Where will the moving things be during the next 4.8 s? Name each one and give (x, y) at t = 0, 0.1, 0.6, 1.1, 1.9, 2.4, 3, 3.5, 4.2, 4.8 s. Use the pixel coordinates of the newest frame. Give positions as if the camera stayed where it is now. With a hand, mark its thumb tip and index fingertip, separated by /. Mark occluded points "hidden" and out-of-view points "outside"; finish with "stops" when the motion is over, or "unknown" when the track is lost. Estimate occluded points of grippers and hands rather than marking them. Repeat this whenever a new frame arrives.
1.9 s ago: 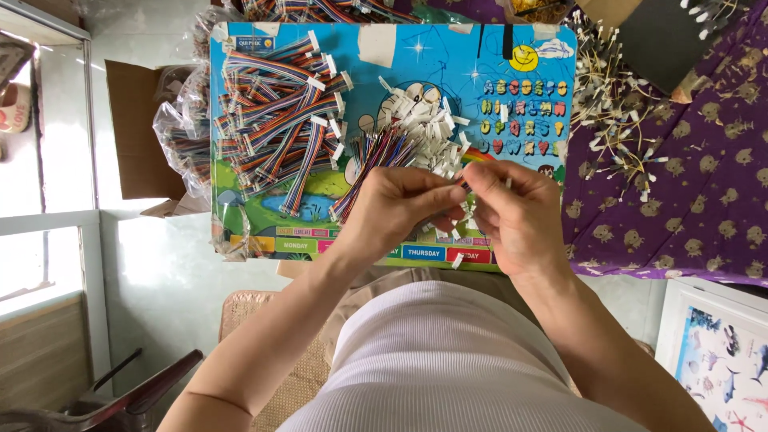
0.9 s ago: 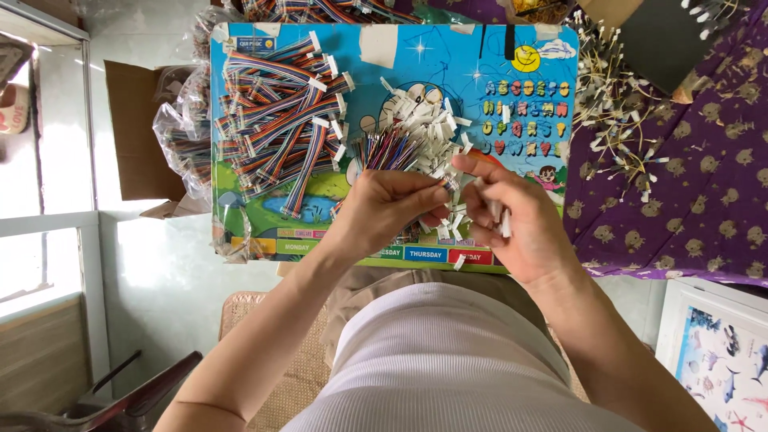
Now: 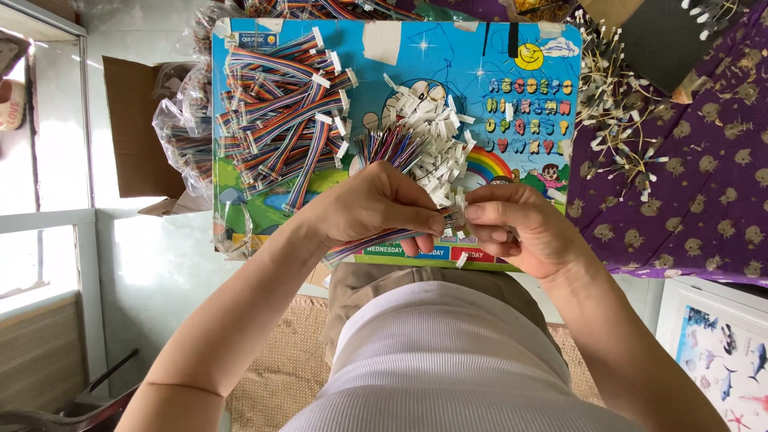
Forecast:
multicolored ribbon cable: (386, 236) (387, 235) (385, 233) (387, 231) (390, 231) (386, 234) (390, 231) (394, 229) (399, 231) (403, 234)
right hand: (476, 214)/(455, 202) (475, 216)/(455, 199) (476, 218)/(458, 201) (474, 216)/(457, 200) (472, 220)/(454, 205) (473, 222)/(457, 209) (473, 217)/(455, 204) (475, 217)/(462, 200) (471, 224)/(462, 214) (464, 223)/(458, 212)

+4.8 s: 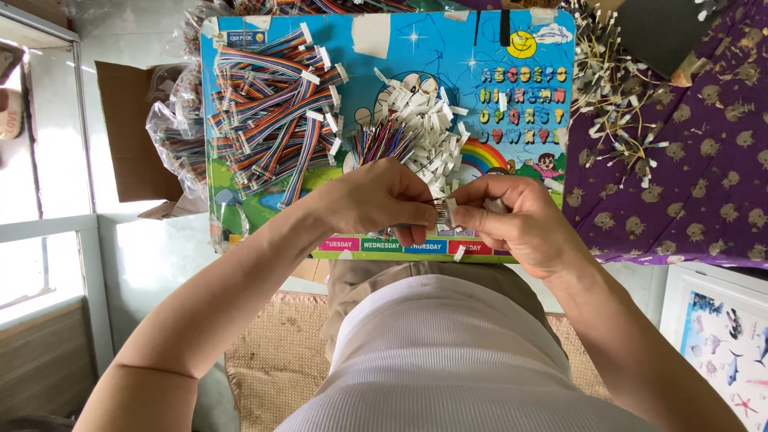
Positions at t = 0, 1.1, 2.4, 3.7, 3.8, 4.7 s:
multicolored ribbon cable: (396, 229) (436, 214) (430, 210) (420, 214) (408, 215) (422, 211)
left hand: (438, 221)/(437, 229) (438, 210)/(425, 230) (427, 212)/(411, 230) (426, 205)/(425, 229) (418, 198)/(420, 211) (424, 195)/(419, 212)
right hand: (457, 216)/(450, 205) (458, 213)/(452, 203) (447, 212)/(443, 204) (441, 210)/(439, 199) (438, 213)/(435, 201) (437, 205)/(436, 195)

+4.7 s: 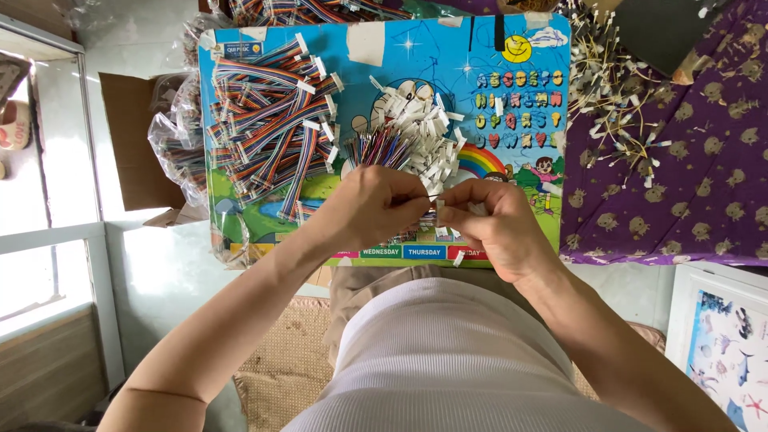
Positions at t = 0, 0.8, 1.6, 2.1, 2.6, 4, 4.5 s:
multicolored ribbon cable: (422, 218) (426, 221) (416, 216) (395, 231) (398, 227) (433, 186) (422, 186)
white plastic connector: (439, 211) (438, 206) (456, 194) (458, 197) (462, 193) (455, 175) hidden
left hand: (423, 203)/(419, 219) (423, 207)/(423, 221) (429, 191)/(430, 195) (433, 192)/(421, 202) (430, 190)/(422, 201) (428, 165)/(435, 170) (473, 155)/(481, 160)
right hand: (438, 212)/(436, 201) (440, 209)/(438, 200) (462, 193)/(450, 185) (463, 198)/(455, 188) (467, 197)/(460, 184) (462, 178)/(449, 185) (469, 159)/(462, 175)

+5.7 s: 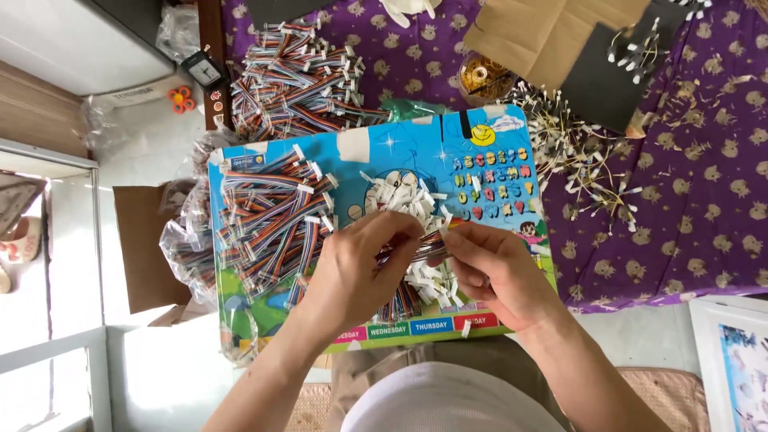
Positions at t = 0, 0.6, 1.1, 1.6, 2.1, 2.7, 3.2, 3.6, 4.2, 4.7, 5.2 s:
multicolored ribbon cable: (418, 250) (428, 267) (421, 286) (435, 269) (422, 256) (419, 257) (436, 269) (438, 274) (433, 272) (433, 266) (425, 251)
white plastic connector: (444, 234) (447, 250) (452, 249) (453, 247) (451, 237) (459, 248) (452, 258) (450, 266) (450, 261) (450, 261) (450, 248)
left hand: (416, 242)/(424, 233) (423, 261)/(430, 263) (431, 264)/(432, 269) (435, 258)/(437, 253) (436, 252)/(439, 250) (431, 256)/(423, 264) (430, 262)/(421, 269) (424, 274)/(417, 275) (427, 266)/(422, 270) (433, 260)/(430, 267) (435, 252)/(433, 250)
right hand: (451, 239)/(435, 250) (458, 255)/(436, 258) (465, 256)/(445, 261) (464, 250)/(446, 265) (460, 239)/(441, 252) (469, 248)/(451, 255) (464, 256)/(450, 270) (453, 268)/(442, 280) (454, 260)/(445, 273) (455, 263)/(442, 276) (455, 249)/(441, 258)

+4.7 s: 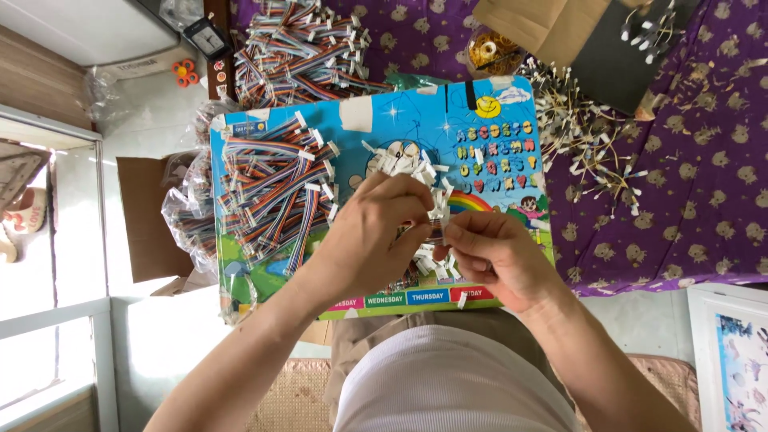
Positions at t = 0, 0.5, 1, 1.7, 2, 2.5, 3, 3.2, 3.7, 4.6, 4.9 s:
multicolored ribbon cable: (426, 232) (419, 217) (420, 215) (401, 221) (394, 223) (395, 228) (391, 231) hidden hidden hidden hidden
white plastic connector: (444, 228) (445, 216) (437, 216) (412, 221) (407, 223) (405, 226) (399, 227) hidden hidden hidden hidden
multicolored ribbon cable: hidden hidden hidden hidden hidden hidden hidden hidden hidden (389, 199) (371, 213)
left hand: (426, 224)/(423, 231) (428, 216)/(427, 215) (410, 221)/(416, 224) (393, 226)/(391, 223) (388, 230)/(386, 230) (387, 230)/(384, 228) (389, 235)/(386, 232) (338, 206)/(344, 193) (361, 273)/(343, 265) (391, 266)/(396, 276) (388, 239)/(390, 257)
right hand: (448, 229)/(436, 242) (449, 217)/(435, 226) (444, 216)/(434, 227) (416, 219)/(406, 229) (412, 223)/(399, 234) (415, 226)/(400, 234) (407, 228)/(395, 242) (416, 209)/(409, 224) (419, 234)/(414, 247) (398, 271)/(395, 277) (392, 282)/(393, 291)

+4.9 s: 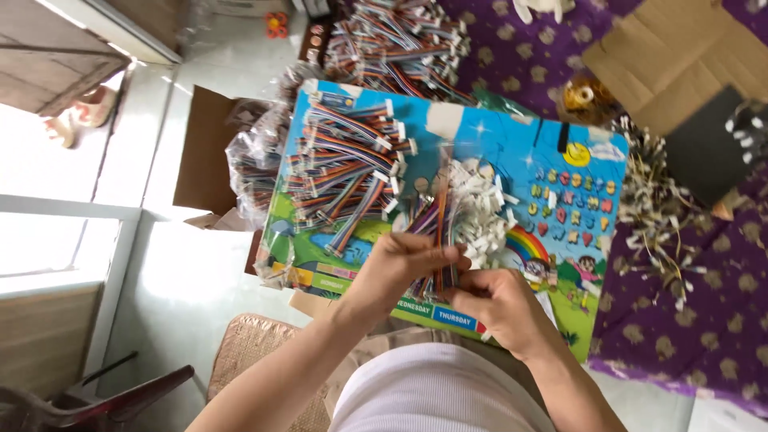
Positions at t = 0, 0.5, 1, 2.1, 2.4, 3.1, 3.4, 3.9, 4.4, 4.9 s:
multicolored ribbon cable: (445, 222) (430, 247) (439, 291) (435, 267) (417, 283) (394, 290) (396, 282) stops
left hand: (458, 252)/(454, 271) (421, 183)/(438, 186) (486, 255)/(477, 271) (467, 237)/(474, 245) (462, 263)/(466, 271) (460, 276)/(461, 281) (456, 278)/(454, 281) (451, 278)/(451, 283) (450, 281)/(450, 285) (444, 279)/(446, 285)
right hand: (443, 295)/(441, 303) (448, 319)/(476, 339) (479, 228)/(465, 230) (499, 220)/(473, 206) (482, 251)/(472, 216) (475, 274)/(461, 254) (479, 274)/(465, 253) (478, 275)/(464, 254) (473, 276)/(462, 259) (466, 275)/(458, 261)

